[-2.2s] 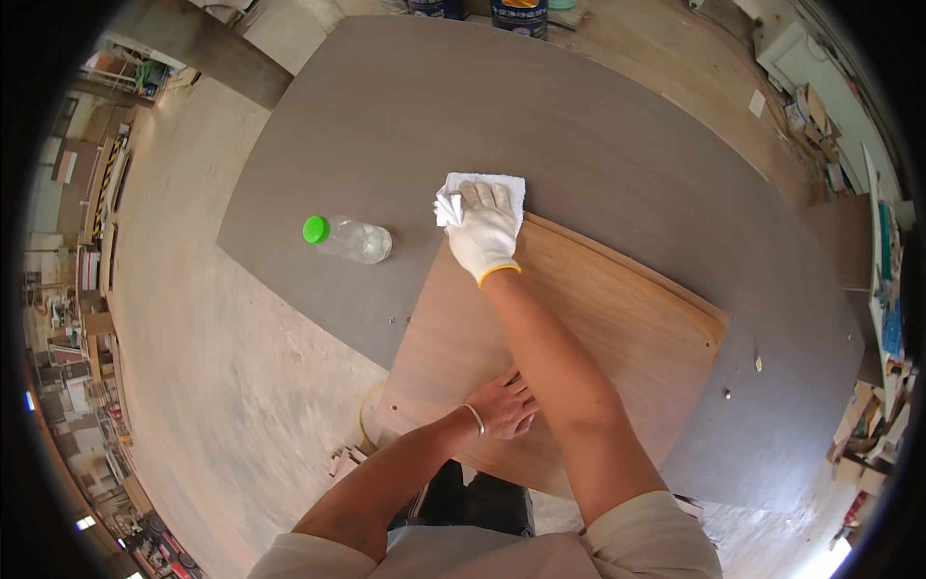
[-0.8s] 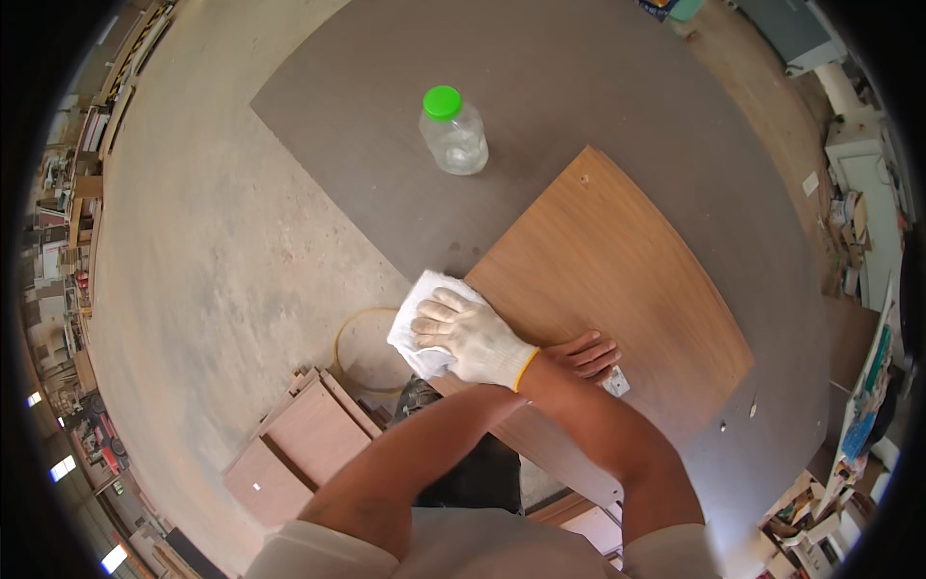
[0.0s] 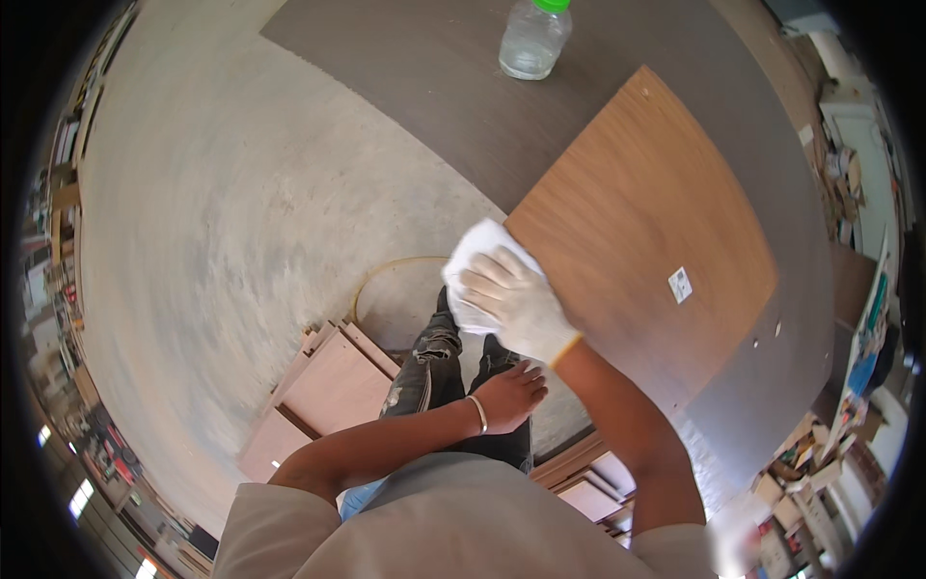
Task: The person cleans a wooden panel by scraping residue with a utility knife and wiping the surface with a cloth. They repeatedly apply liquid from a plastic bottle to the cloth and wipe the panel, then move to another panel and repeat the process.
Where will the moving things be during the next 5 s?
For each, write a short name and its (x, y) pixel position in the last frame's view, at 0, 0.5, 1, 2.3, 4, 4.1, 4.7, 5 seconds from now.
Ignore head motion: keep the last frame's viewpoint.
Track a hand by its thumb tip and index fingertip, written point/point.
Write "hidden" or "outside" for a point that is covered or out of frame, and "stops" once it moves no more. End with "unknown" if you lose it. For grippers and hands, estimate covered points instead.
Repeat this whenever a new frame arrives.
white wiping cloth: (482, 269) (462, 271) (581, 346) (622, 400) (730, 300) (733, 300) (745, 298) (688, 355)
wooden panel with a white label: (647, 253) (647, 253) (647, 253) (658, 277) (583, 283) (581, 286) (573, 289) (591, 278)
left hand: (527, 408)/(544, 387) (618, 223)/(638, 208) (615, 220)/(648, 203) (555, 302)/(604, 290) (512, 379)/(541, 372) (516, 382)/(544, 375) (515, 389)/(540, 380) (516, 372)/(544, 364)
right hand: (488, 310)/(472, 296) (458, 282)/(455, 262) (540, 338)/(572, 323) (607, 407)/(617, 405) (713, 299)/(733, 302) (718, 301)/(738, 303) (719, 308)/(742, 302) (665, 362)/(682, 353)

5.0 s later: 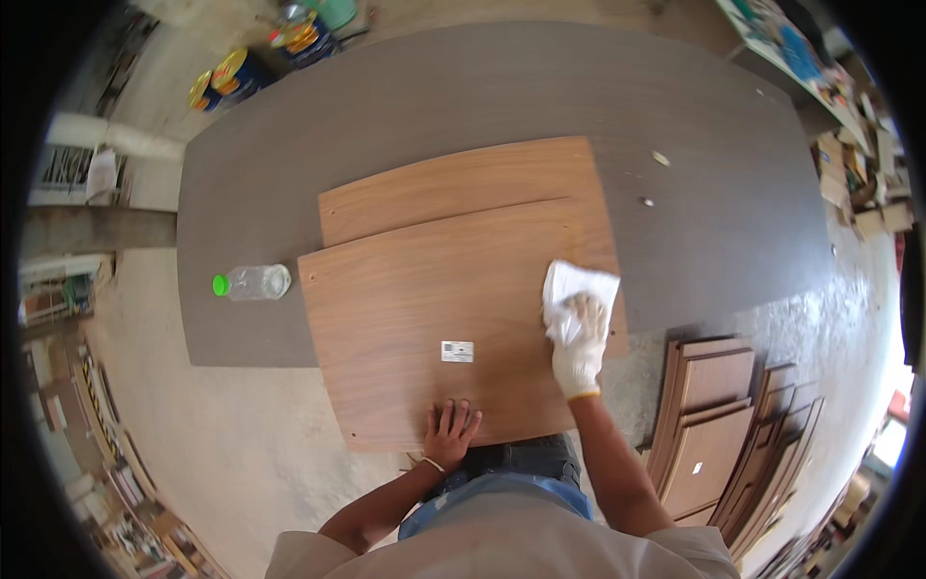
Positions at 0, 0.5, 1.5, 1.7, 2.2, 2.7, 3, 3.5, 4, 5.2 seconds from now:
white wiping cloth: (580, 295) (608, 450) (573, 478) (597, 454) (590, 320) (587, 249) (591, 176) (601, 289) (440, 159) (565, 147)
wooden panel with a white label: (454, 327) (472, 342) (468, 269) (475, 269) (475, 245) (475, 245) (475, 245) (475, 245) (475, 245) (425, 273)
left hand: (471, 431)/(481, 412) (446, 426)/(468, 393) (407, 137)/(394, 149) (402, 154)/(404, 143) (450, 314)/(443, 273) (454, 320)/(447, 281) (463, 316)/(457, 277) (456, 315)/(452, 274) (462, 312)/(457, 271) (492, 324)/(486, 283)
right hand: (564, 324)/(572, 301) (614, 455)/(622, 444) (575, 492)/(588, 484) (590, 473)/(607, 466) (557, 337)/(580, 321) (565, 269)/(578, 252) (568, 205)/(584, 188) (571, 304)/(587, 288) (427, 172)/(431, 151) (555, 177)/(560, 148)

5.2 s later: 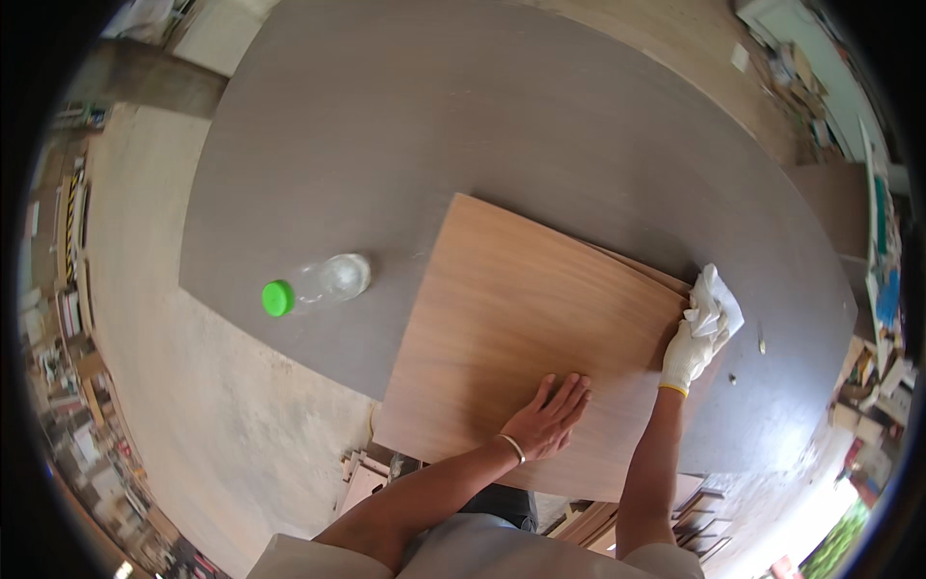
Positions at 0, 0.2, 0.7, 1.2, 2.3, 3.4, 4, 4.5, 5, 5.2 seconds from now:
white wiping cloth: (715, 304) (687, 277) (679, 280) (615, 309) (474, 357) (412, 356) (414, 356) (404, 444) (431, 482) (552, 472)
wooden panel with a white label: (532, 355) (532, 359) (541, 354) (544, 356) (567, 349) stops
clear plastic bottle with green cap: (321, 284) (321, 284) (321, 284) (321, 284) (374, 315) (308, 282) stops
left hand: (569, 429)/(585, 393) (579, 436)/(592, 398) (461, 409)/(449, 371) (356, 314)/(316, 282) (350, 315)/(341, 292) (502, 446)/(512, 418) (506, 446)/(516, 418) (514, 483)/(525, 465) (513, 409)/(532, 383) (506, 378)/(524, 348)
right hand: (690, 323)/(710, 299) (669, 306)/(687, 278) (652, 312)/(691, 289) (588, 353)/(604, 324) (545, 376)/(501, 325) (431, 350)/(418, 338) (423, 361)/(414, 346) (415, 451)/(405, 444) (435, 488)/(426, 480) (551, 491)/(543, 477)

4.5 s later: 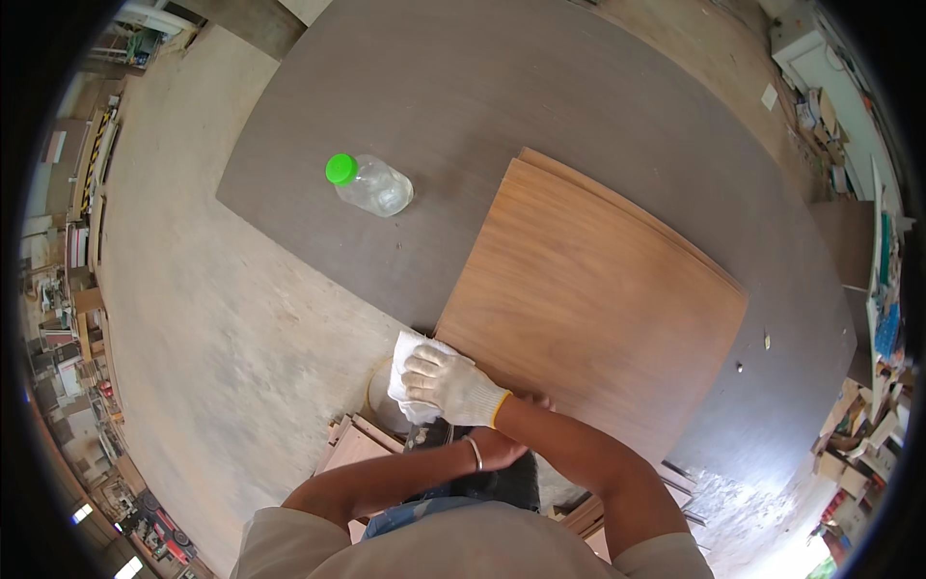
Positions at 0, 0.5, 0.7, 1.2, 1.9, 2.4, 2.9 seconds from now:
white wiping cloth: (420, 372) (436, 425) (559, 435) (398, 391) (475, 416) (628, 452) (532, 433)
left hand: (519, 444)/(532, 426) (539, 345)/(562, 318) (532, 322)/(554, 292) (521, 316)/(548, 287) (521, 316)/(549, 284) (517, 314)/(542, 280) (518, 315)/(540, 279)
right hand: (431, 381)/(420, 373) (439, 433)/(430, 423) (555, 457)/(549, 440) (399, 415)/(388, 388) (475, 445)/(472, 422) (600, 453)/(617, 444) (518, 439)/(545, 426)

